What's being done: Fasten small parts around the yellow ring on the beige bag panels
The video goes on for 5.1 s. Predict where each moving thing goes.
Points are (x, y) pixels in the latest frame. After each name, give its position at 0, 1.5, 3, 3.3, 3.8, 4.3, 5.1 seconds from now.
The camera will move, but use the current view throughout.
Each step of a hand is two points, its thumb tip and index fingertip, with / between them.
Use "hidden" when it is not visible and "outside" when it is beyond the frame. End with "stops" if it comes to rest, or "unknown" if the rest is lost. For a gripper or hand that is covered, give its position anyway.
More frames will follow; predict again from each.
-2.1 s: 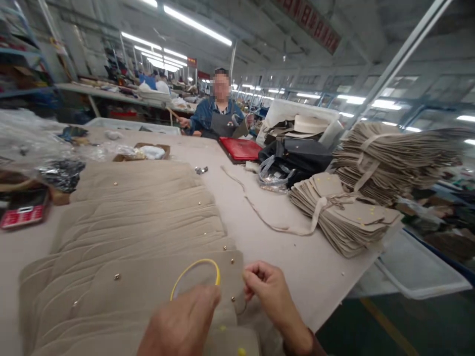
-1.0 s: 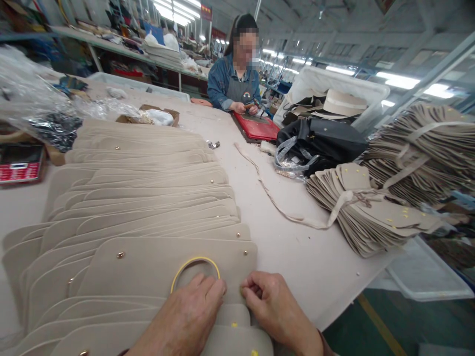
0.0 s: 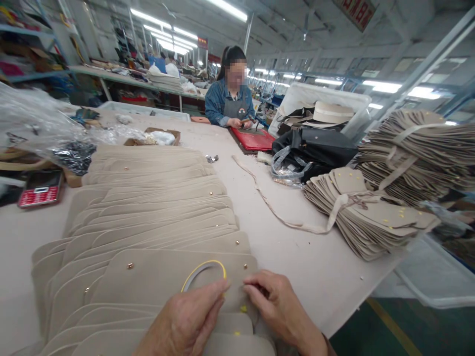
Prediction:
yellow tape roll: (204, 285) (206, 276) (202, 280) (202, 281) (207, 288) (212, 286) (194, 283)
left hand: (217, 304)/(233, 284) (215, 298)/(226, 296) (206, 307)/(228, 298) (215, 301)/(228, 270) (221, 309)/(231, 280) (225, 302)/(230, 315) (207, 297)/(216, 304)
right hand: (248, 293)/(242, 300) (245, 267)/(243, 273) (243, 289)/(236, 294) (241, 285)/(231, 283) (236, 301)/(226, 309) (243, 275)/(242, 282) (247, 284)/(244, 293)

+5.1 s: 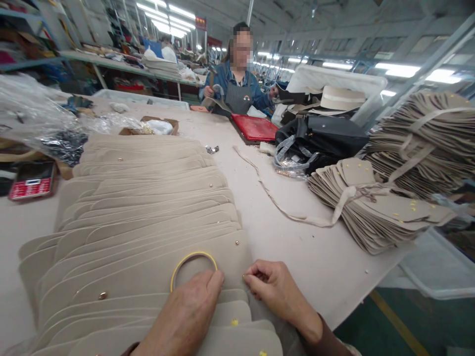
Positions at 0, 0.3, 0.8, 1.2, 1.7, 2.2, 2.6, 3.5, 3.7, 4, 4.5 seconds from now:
yellow tape roll: (194, 277) (194, 276) (194, 277) (199, 264) (196, 272) (192, 269) (190, 275) (195, 265) stops
left hand: (208, 291)/(217, 297) (208, 291)/(217, 297) (209, 290)/(218, 298) (211, 289)/(225, 289) (215, 293)/(227, 262) (206, 286)/(214, 297) (211, 285)/(217, 297) (205, 284)/(214, 287) stops
right hand: (249, 278)/(246, 287) (247, 275)/(243, 283) (247, 276)/(243, 283) (247, 293)/(240, 302) (233, 286)/(220, 287) (231, 282)/(223, 290) (233, 281)/(224, 288) (234, 253)/(237, 249) (234, 253)/(235, 252) (235, 254)/(237, 252) (235, 256)/(233, 262)

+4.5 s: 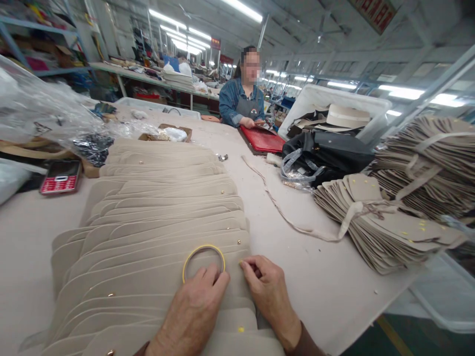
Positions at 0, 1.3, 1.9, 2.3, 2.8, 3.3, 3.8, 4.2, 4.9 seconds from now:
yellow tape roll: (204, 268) (217, 270) (206, 275) (200, 278) (192, 281) (195, 288) stops
left hand: (210, 288)/(222, 292) (220, 286)/(234, 267) unknown
right hand: (243, 263)/(241, 270) (236, 288)/(224, 283) unknown

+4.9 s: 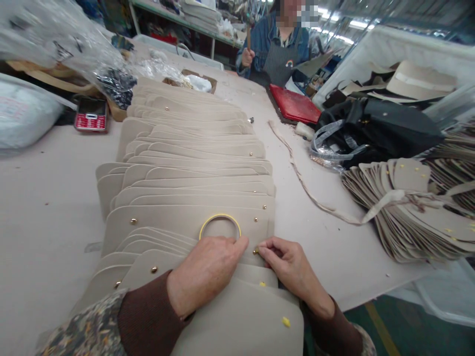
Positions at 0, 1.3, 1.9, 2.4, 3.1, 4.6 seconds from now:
yellow tape roll: (220, 235) (221, 232) (233, 229) (230, 225) (223, 226) (234, 223)
left hand: (230, 253)/(237, 258) (230, 251)/(240, 258) (253, 245)/(265, 221) (248, 243)/(248, 255) (230, 244)/(239, 249) (252, 243)/(261, 218)
right hand: (260, 249)/(258, 258) (257, 253)/(253, 259) (261, 246)/(254, 238) (261, 242)/(255, 246) (258, 223)/(253, 227) (261, 238)/(251, 236)

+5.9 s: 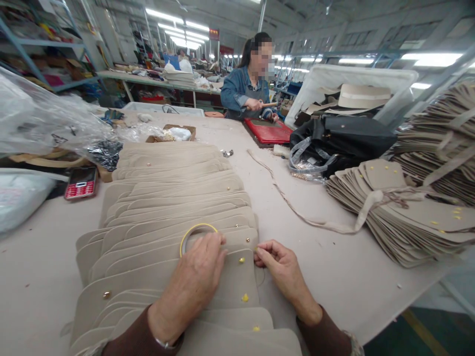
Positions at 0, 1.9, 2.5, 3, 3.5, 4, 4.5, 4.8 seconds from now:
yellow tape roll: (200, 245) (213, 299) (212, 298) (211, 272) (217, 278) (215, 272) (213, 267) (212, 267)
left hand: (223, 252)/(226, 250) (227, 331)/(226, 348) (221, 325)/(226, 340) (228, 295)/(233, 306) (232, 297)/(246, 262) (231, 289)/(233, 307) (220, 286)/(231, 294) (217, 289)/(230, 296)
right hand: (256, 248)/(256, 251) (262, 315)/(256, 305) (260, 317)/(257, 319) (262, 290)/(261, 292) (248, 294)/(240, 288) (249, 285)/(245, 293) (254, 267)/(254, 276) (254, 267)/(251, 275)

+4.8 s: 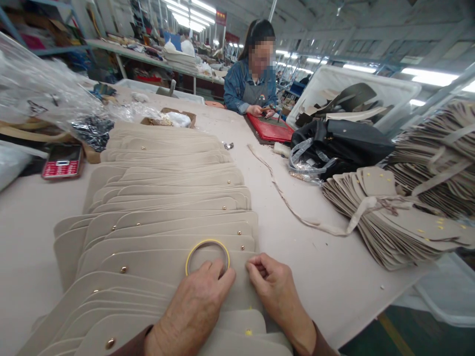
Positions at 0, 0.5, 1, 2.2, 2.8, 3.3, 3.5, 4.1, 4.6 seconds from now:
yellow tape roll: (207, 262) (206, 264) (211, 261) (201, 250) (203, 279) (200, 288) stops
left hand: (212, 285)/(225, 292) (211, 286)/(225, 293) (227, 278)/(240, 259) (219, 263)/(222, 268) (215, 302)/(220, 313) (212, 317)/(222, 323) (211, 316)/(220, 324) (211, 315)/(219, 324) (215, 312)/(222, 320)
right hand: (251, 265)/(247, 272) (252, 268)/(249, 274) (253, 276)/(248, 276) (252, 250)/(246, 253) (250, 265)/(248, 269) (246, 308)/(243, 311) (245, 307)/(240, 313) (249, 305)/(246, 310) (244, 303)/(242, 309)

